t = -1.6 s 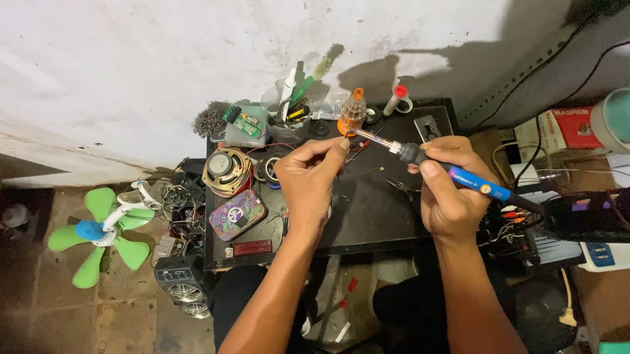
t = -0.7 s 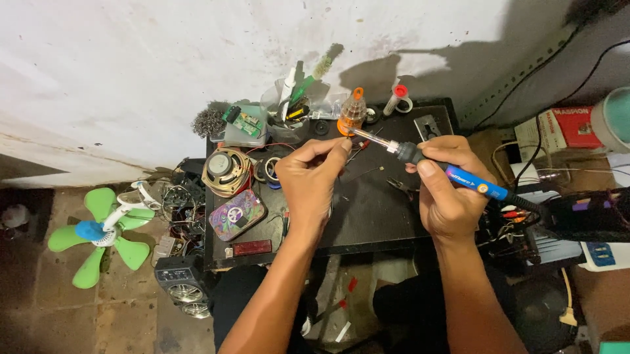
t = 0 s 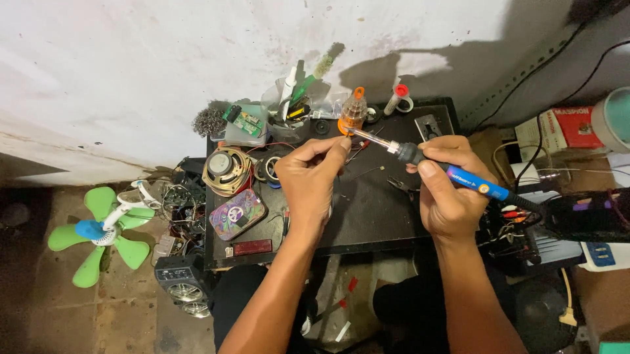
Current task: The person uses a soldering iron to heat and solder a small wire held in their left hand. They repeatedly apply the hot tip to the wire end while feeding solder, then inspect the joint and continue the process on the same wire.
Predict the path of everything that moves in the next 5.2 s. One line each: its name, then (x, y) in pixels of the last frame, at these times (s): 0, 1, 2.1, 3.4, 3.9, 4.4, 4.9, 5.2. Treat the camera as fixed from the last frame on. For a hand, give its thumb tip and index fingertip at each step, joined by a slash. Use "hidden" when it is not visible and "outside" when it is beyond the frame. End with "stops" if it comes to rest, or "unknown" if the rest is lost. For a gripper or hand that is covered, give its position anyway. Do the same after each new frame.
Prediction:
blue and black soldering iron: (437, 166) (438, 166) (464, 149) (471, 150) (486, 144) (500, 147) (473, 165) (455, 168)
thin black wire: (344, 140) (344, 139) (356, 150) (339, 191) (347, 145) (378, 158) (360, 165) (353, 172)
left hand: (347, 143)/(345, 137) (346, 144)/(345, 138) (360, 149)/(370, 150) (343, 180)/(351, 193) (350, 144)/(350, 137) (378, 162)/(379, 149) (370, 157)/(373, 155) (363, 156)/(366, 156)
right hand: (421, 163)/(427, 156) (422, 163)/(427, 156) (458, 152)/(465, 137) (464, 152)/(472, 135) (482, 145)/(491, 130) (492, 147)/(502, 133) (478, 165)/(474, 153) (455, 171)/(456, 158)

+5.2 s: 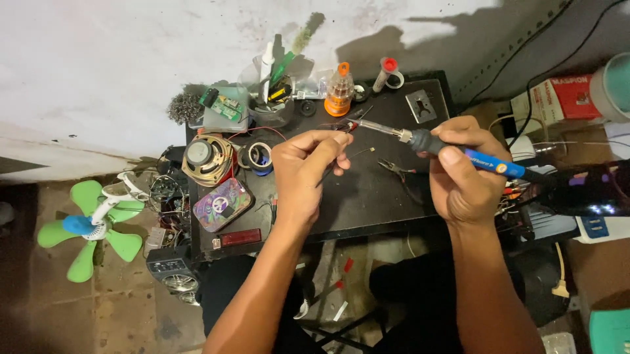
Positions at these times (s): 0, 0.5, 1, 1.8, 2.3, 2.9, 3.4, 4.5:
blue and black soldering iron: (444, 148) (433, 152) (428, 153) (429, 152) (434, 147) (430, 151) (426, 151) (423, 151)
thin black wire: (335, 157) (333, 154) (330, 158) (336, 147) (345, 139) stops
right hand: (444, 152)/(446, 138) (420, 159)/(426, 142) (409, 160)/(419, 142) (411, 155)/(421, 141) (419, 150)/(428, 135) (416, 154)/(425, 138) (409, 155)/(420, 138) (408, 154)/(418, 138)

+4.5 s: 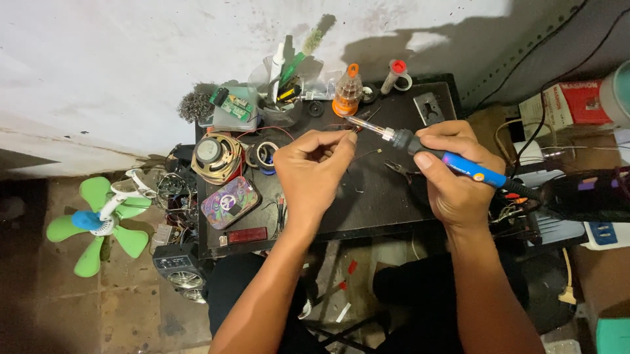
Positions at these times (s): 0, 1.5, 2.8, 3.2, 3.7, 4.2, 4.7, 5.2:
blue and black soldering iron: (432, 152) (440, 152) (438, 152) (439, 152) (437, 152) (472, 135) (514, 147) (464, 134)
thin black wire: (351, 137) (341, 130) (340, 129) (340, 128) (341, 128) (358, 143) (374, 154) (377, 155)
left hand: (347, 139)/(350, 131) (342, 133)/(340, 127) (339, 132)/(338, 125) (339, 132)/(338, 126) (339, 132)/(338, 126) (359, 146)/(359, 143) (373, 155)/(374, 152) (375, 156)/(374, 153)
right hand: (416, 155)/(427, 140) (425, 155)/(436, 140) (420, 155)/(432, 140) (422, 156)/(433, 141) (421, 154)/(432, 140) (461, 137)/(470, 126) (510, 143)/(507, 129) (474, 142)/(474, 130)

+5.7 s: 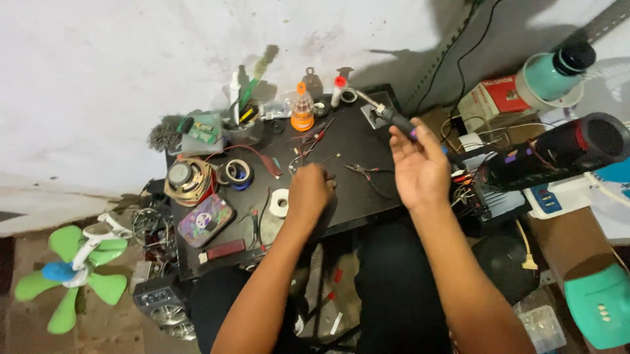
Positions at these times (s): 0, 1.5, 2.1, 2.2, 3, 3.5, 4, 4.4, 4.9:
thin black wire: (326, 165) (345, 165) (332, 142) (319, 134) (300, 130) (305, 133) (313, 133) (313, 135) (319, 137)
left hand: (330, 184)/(326, 180) (342, 169)/(341, 165) (333, 147)/(331, 142) (319, 137)/(314, 132) (292, 124)/(290, 113) (299, 129)/(298, 123) (300, 128)/(301, 120) (309, 134)/(311, 134) (290, 127)/(296, 122)
right hand: (420, 129)/(415, 120) (395, 141)/(388, 140) (338, 139)/(331, 131) (325, 133)/(315, 129) (313, 136)/(308, 130) (316, 139)/(310, 135) (322, 132)/(316, 129) (321, 137)/(315, 135) (327, 134)/(325, 134)

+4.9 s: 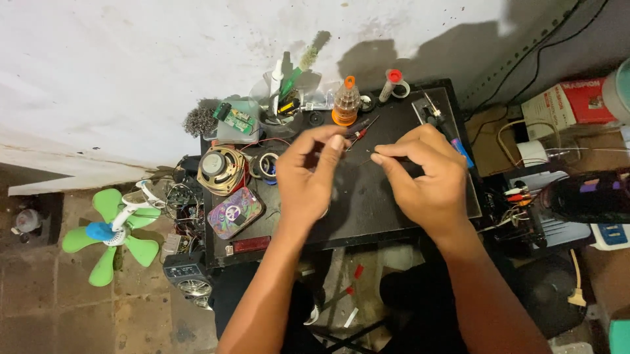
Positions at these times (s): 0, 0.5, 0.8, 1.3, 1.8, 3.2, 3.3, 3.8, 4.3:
left hand: (338, 137)/(347, 133) (363, 153)/(370, 155) (360, 153)/(367, 160) (359, 152)/(365, 163) (356, 150)/(362, 158) (359, 149)/(365, 145) (362, 152)/(365, 145) (357, 148)/(363, 155) (335, 146)/(341, 154)
right hand: (380, 149)/(379, 149) (376, 155)/(371, 156) (374, 158)/(372, 161) (374, 152)/(373, 161) (368, 154)/(365, 158) (375, 155)/(382, 155) (374, 154)/(381, 154) (370, 157)/(369, 157) (371, 161)/(372, 154)

